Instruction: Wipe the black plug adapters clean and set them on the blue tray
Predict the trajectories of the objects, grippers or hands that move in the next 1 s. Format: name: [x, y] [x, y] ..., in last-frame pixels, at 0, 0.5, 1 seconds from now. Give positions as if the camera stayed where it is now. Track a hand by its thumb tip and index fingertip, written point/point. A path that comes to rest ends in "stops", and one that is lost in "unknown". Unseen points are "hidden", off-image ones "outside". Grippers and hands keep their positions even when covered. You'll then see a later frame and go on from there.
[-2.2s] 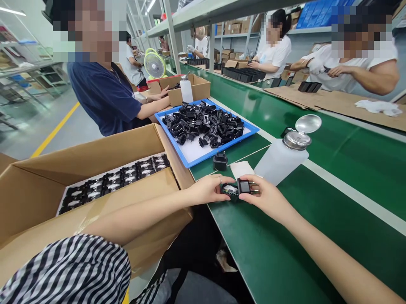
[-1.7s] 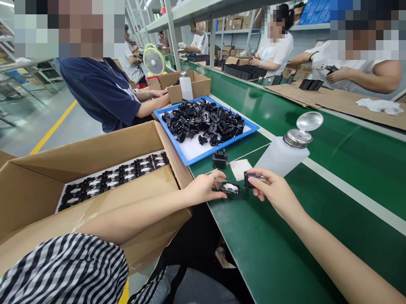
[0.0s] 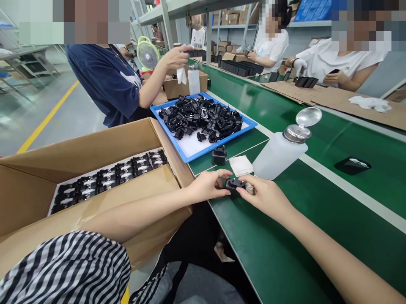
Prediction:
black plug adapter body: [228, 185] [233, 187] [234, 192]
left hand: [230, 193]/[233, 175] [231, 191]/[227, 182] [226, 189]/[224, 189]
right hand: [239, 187]/[237, 184] [236, 190]/[234, 179] [233, 201]/[243, 196]

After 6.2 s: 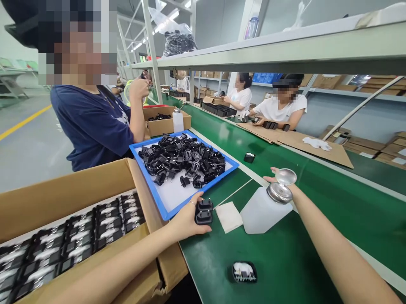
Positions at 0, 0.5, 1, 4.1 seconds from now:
black plug adapter body: [249, 157] [260, 164] outside outside
left hand: [209, 229]/[203, 192] [207, 230]/[207, 206] [208, 233]/[205, 201] outside/[245, 238]
right hand: [264, 176]/[267, 168] [255, 165]/[259, 163] outside outside/[371, 301]

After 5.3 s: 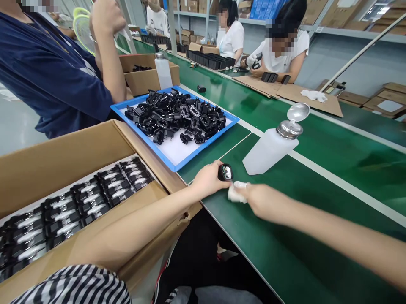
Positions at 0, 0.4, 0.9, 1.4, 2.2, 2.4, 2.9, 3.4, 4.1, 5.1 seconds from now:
black plug adapter body: [225, 173] [225, 175] [228, 176] [246, 191] [251, 192] [252, 192] [252, 192] [252, 192] [252, 192] [238, 175]
black plug adapter body: [268, 221] [268, 221] [268, 221] [272, 226] [249, 206] [251, 206] [251, 208] [253, 209] [238, 188] [238, 188]
white wiping cloth: [237, 193] [241, 167] [267, 188] [295, 254] [258, 197] [264, 205] [278, 225] [290, 201] stops
left hand: [232, 187]/[226, 170] [232, 188]/[224, 171] [239, 191]/[222, 168] [248, 228]/[245, 179] [249, 221]/[247, 195] [249, 221]/[248, 195] [249, 219]/[252, 191] [255, 226]/[258, 205] [219, 161]/[217, 159] [226, 180]/[234, 167]
right hand: [247, 197]/[232, 189] [246, 167]/[237, 163] [273, 182]/[255, 180] [287, 239]/[280, 238] [262, 208]/[246, 196] [269, 212]/[249, 200] [282, 219]/[262, 216] [270, 175]/[263, 166] [202, 133]/[203, 131] [244, 171]/[239, 169]

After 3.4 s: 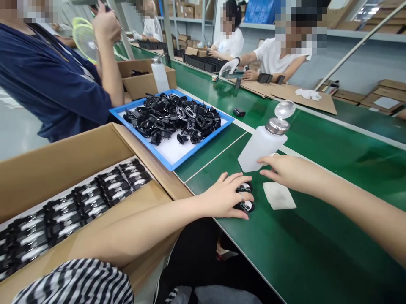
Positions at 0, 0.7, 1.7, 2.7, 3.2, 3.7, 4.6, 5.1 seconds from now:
black plug adapter body: [244, 187] [244, 187] [231, 171] [234, 166] [232, 162] [228, 159] stops
black plug adapter body: [246, 203] [232, 184] stops
black plug adapter body: [239, 111] [239, 111] [239, 111] [239, 111] hidden hidden [262, 172] [271, 167]
left hand: [248, 219]/[251, 199] [212, 159]/[211, 157] [220, 177]/[228, 164] [227, 175]/[224, 168] [225, 167]/[223, 163] [230, 169]/[231, 159] [212, 136]/[213, 137] [230, 193]/[229, 173]
right hand: [261, 170]/[256, 163] [196, 133]/[198, 131] [237, 168]/[232, 166] [234, 174]/[233, 167] [279, 154]/[289, 161] unknown

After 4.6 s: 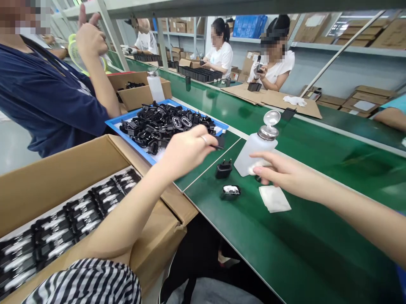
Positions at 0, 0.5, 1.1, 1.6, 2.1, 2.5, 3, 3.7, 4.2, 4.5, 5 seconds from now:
black plug adapter body: [231, 192] [233, 192] [233, 191] [235, 197] [234, 192] [238, 193] [218, 174] stops
black plug adapter body: [259, 177] [267, 172] [267, 172] [267, 172] [267, 172] [267, 172] [267, 172] [240, 201] stops
white wiping cloth: [274, 198] [274, 198] [274, 198] [274, 198] [274, 198] [274, 198] [274, 198] [274, 199] [279, 118] [272, 122] [270, 123]
left hand: [210, 146]/[210, 146] [229, 200]/[228, 180] [231, 196]/[230, 187] [227, 195]/[225, 194] [232, 197]/[223, 195] [230, 197]/[223, 197] [214, 179]/[208, 179] [242, 211]/[240, 195] [245, 213]/[240, 199] stops
right hand: [255, 168]/[250, 162] [234, 196]/[230, 183] [234, 197]/[233, 186] [239, 198]/[239, 193] [237, 198]/[239, 193] [235, 199]/[237, 192] [277, 176]/[270, 164] [277, 196]/[272, 186] [281, 121]/[277, 126] [269, 127]/[273, 133] [268, 128]/[273, 133]

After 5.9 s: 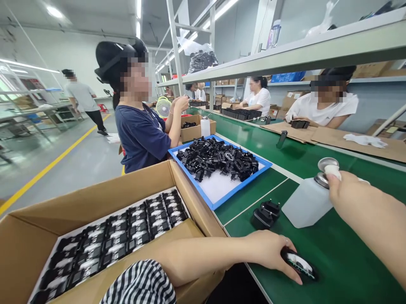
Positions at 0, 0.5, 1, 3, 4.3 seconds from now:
white wiping cloth: [332, 172] [336, 172] [338, 169] [338, 257] hidden
left hand: [303, 284]/[297, 257] [303, 284]/[296, 257] [304, 284]/[295, 257] [213, 173]/[217, 171] [280, 257]/[279, 247]
right hand: [328, 180]/[328, 187] [330, 180]/[329, 188] [340, 175]/[337, 180] unknown

